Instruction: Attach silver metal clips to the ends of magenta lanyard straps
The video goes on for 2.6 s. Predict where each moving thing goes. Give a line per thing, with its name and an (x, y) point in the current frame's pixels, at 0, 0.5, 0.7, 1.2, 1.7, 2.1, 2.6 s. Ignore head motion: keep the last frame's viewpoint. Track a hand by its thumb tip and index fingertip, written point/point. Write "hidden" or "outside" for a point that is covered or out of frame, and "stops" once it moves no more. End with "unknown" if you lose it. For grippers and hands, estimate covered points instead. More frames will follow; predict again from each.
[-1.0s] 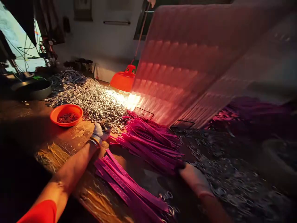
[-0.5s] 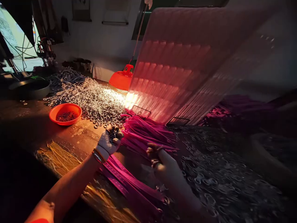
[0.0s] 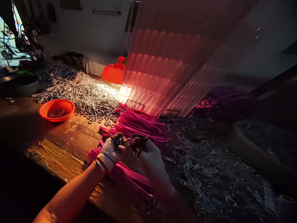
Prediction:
handful of silver metal clips: (118, 139) (132, 152) (135, 157) (131, 158) (125, 156) (123, 155) (123, 152)
silver metal clip: (130, 142) (145, 150) (151, 152) (143, 156) (137, 146) (132, 146) (132, 141)
right hand: (131, 144)/(132, 138) (139, 151)/(135, 151) (142, 155)/(138, 152) (140, 159)/(140, 163) (141, 146)/(140, 146) (136, 146)/(130, 140) (135, 141)/(131, 137)

